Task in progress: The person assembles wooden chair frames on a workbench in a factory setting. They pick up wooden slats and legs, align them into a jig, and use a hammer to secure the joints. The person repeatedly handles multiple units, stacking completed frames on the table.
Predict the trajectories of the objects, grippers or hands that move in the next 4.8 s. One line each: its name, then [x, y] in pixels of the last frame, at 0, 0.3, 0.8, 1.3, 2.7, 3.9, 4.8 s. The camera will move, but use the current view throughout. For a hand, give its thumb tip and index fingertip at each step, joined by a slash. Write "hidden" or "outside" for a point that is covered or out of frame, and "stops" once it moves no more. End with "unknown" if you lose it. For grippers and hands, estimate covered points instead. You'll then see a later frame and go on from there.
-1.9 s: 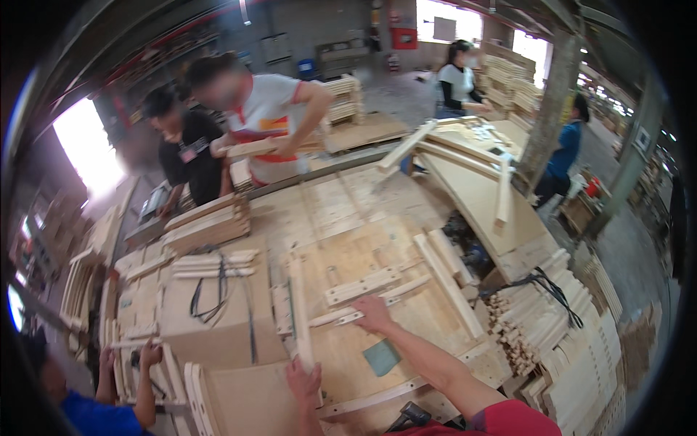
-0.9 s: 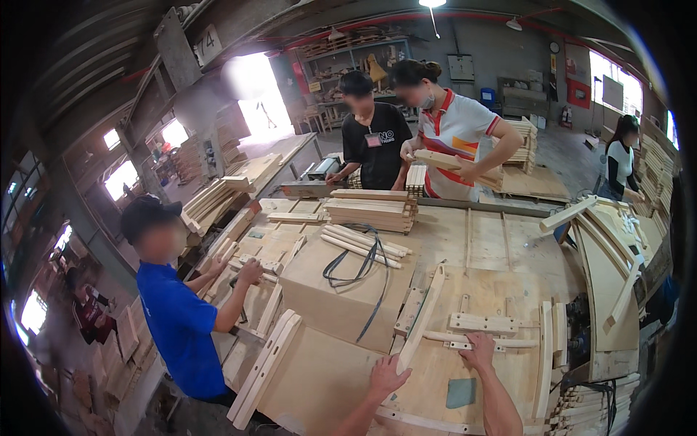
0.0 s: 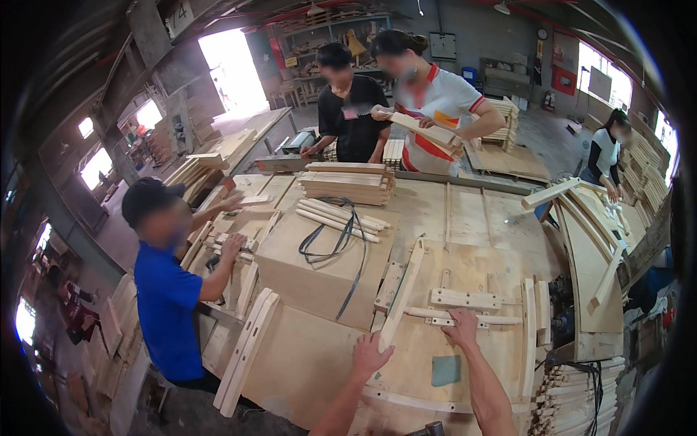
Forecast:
wide wooden slat: hidden hidden hidden hidden [468, 225] [472, 275] [470, 288]
left hand: [395, 346]/[381, 328] [395, 346]/[381, 329] [395, 346]/[382, 330] [394, 346]/[381, 330] [386, 356]/[375, 340] stops
right hand: [442, 329]/[447, 311] [441, 329]/[447, 311] [443, 329]/[448, 311] [442, 330]/[448, 310] [473, 268]/[476, 255] [456, 289]/[452, 276] [442, 283]/[445, 278]

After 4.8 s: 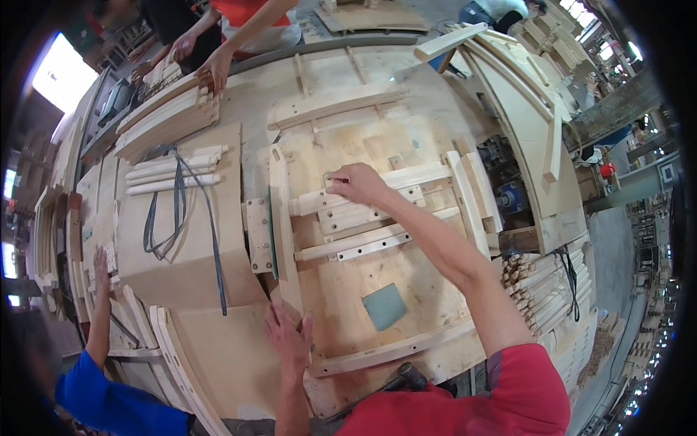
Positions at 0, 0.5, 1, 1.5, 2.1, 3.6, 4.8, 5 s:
left hand: [303, 317]/[276, 303] [401, 192]/[383, 164] [400, 194]/[383, 168] [393, 194]/[377, 171] [422, 229]/[411, 193] [382, 249]/[363, 227] [400, 383]/[395, 374] [398, 375]/[385, 360]
right hand: [330, 194]/[332, 182] [472, 245]/[490, 222] [472, 258]/[486, 232] [468, 257]/[483, 234] [469, 258]/[480, 238] [462, 263]/[477, 254] [339, 213]/[351, 179] [342, 221]/[351, 176]

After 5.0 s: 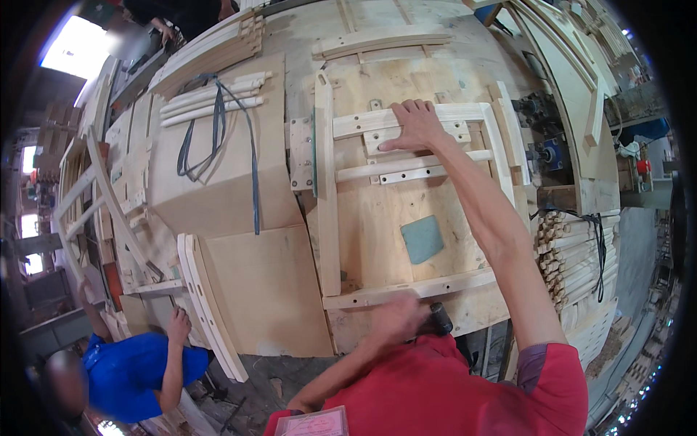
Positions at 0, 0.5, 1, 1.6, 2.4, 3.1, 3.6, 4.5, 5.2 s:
wooden chair side frame: [412, 165] [407, 165] [408, 167] [412, 166] [407, 163] [405, 166] [408, 174] [403, 152] [537, 41]
wide wooden slat: [407, 117] [404, 116] [406, 118] [409, 117] [406, 115] [404, 117] [404, 125] [400, 111] [568, 22]
black rubber mallet: [433, 320] [433, 320] [433, 320] [433, 320] [331, 305] [297, 267] [245, 283] [407, 322] [407, 322]
left hand: [423, 318]/[412, 301] [335, 241]/[313, 219] [340, 244]/[317, 222] [348, 251]/[330, 231] [341, 320]/[348, 305] [266, 274]/[274, 285] [244, 270]/[253, 282] [367, 282]/[345, 277] [444, 39]/[416, 0]
right hand: [383, 149]/[393, 107] [373, 132]/[392, 108] [376, 133]/[391, 109] [374, 126]/[394, 108] [375, 138]/[392, 105] [374, 139]/[390, 107] [374, 140]/[387, 107] [486, 224]/[508, 204] [594, 182]/[595, 175]

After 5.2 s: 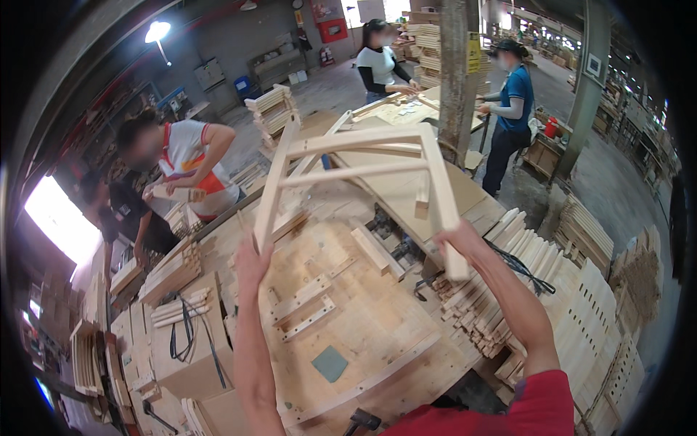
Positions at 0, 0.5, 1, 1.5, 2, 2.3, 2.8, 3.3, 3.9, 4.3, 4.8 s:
wooden chair side frame: [354, 172] [394, 131] [392, 144] stops
wide wooden slat: [355, 138] [403, 110] [393, 130] stops
bundle of long slotted wooden legs: [577, 322] [577, 322] [577, 322] [576, 343] [535, 373] [523, 397] [328, 430] [283, 428] [292, 416] [264, 410] [231, 386]
left hand: [268, 241]/[250, 226] [312, 331]/[296, 313] [391, 364]/[385, 349] [533, 371]/[529, 356] [491, 409]/[497, 397] [491, 431]/[491, 416] outside outside outside outside [390, 414]/[376, 404]
right hand: [434, 238]/[437, 230] [431, 157]/[441, 159] [474, 367]/[476, 364] [542, 390]/[530, 385] [507, 426]/[508, 412] outside/[510, 423] outside outside outside outside [552, 418]/[548, 417]

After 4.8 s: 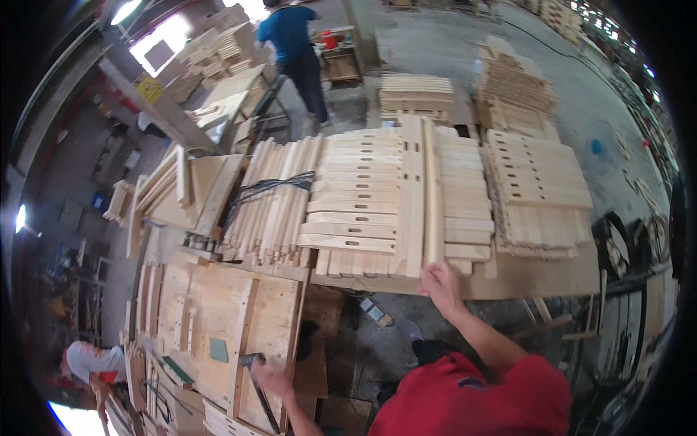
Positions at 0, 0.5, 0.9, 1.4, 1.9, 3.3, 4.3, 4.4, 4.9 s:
bundle of five short slotted wooden legs: [541, 180] [541, 180] [541, 180] [541, 180] [540, 193] [556, 240] [286, 219] [259, 205] [243, 200]
left hand: [270, 359]/[256, 357] [419, 255]/[394, 244] [470, 269]/[463, 243] [567, 256]/[559, 248] [562, 215]/[555, 215] [565, 283]/[555, 277] [296, 267]/[297, 256] [254, 242]/[260, 234] [213, 220]/[215, 233]
right hand: [423, 270]/[424, 271] [456, 264]/[458, 260] [507, 287]/[509, 285] [599, 180]/[599, 181] [573, 171]/[563, 176] [577, 282]/[564, 271] [323, 252]/[310, 237] [276, 230]/[269, 222] [227, 219]/[232, 216]

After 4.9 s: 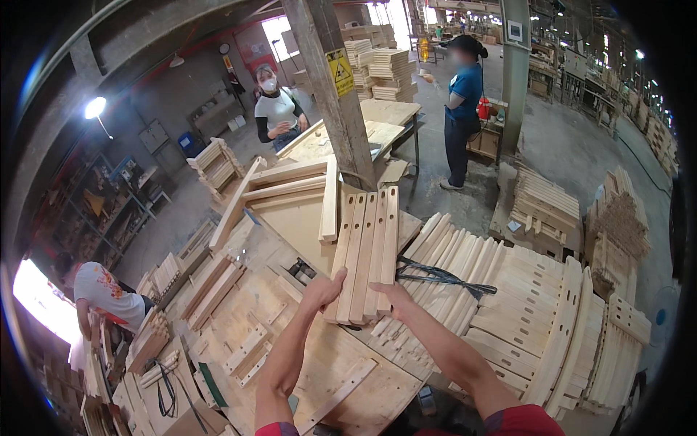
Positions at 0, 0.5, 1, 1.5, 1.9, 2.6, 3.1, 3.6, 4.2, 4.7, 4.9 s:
wooden chair side frame: [285, 187] [277, 182] [275, 126] [275, 126] [275, 126] [275, 126] [275, 126] [275, 126] [275, 126] [275, 126] hidden
wide wooden slat: [289, 172] [279, 167] [283, 139] hidden hidden hidden hidden hidden hidden hidden hidden
bundle of five short slotted wooden legs: [365, 256] [366, 253] [369, 256] [344, 237] [337, 223] [332, 226] stops
small bunch of short slotted wooden legs: [629, 316] [629, 316] [629, 316] [629, 316] [629, 316] [626, 317] [624, 329] [562, 298] [383, 246] [379, 247] [361, 248]
left hand: [337, 275]/[325, 284] [322, 238]/[313, 234] [315, 248]/[311, 249] [316, 226]/[310, 248] [298, 234]/[287, 220] [509, 399]/[499, 377] [522, 424]/[514, 403] outside/[415, 428] outside/[248, 431] [267, 425]/[257, 409] [269, 420]/[260, 400]
right hand: [361, 288]/[361, 281] [367, 286]/[370, 280] [372, 272]/[393, 257] [342, 261]/[371, 248] [372, 270]/[372, 258] [626, 344]/[638, 307] [619, 359]/[630, 328] [562, 311]/[561, 279] [365, 241]/[410, 231] [364, 236]/[408, 232] [347, 262]/[369, 262]

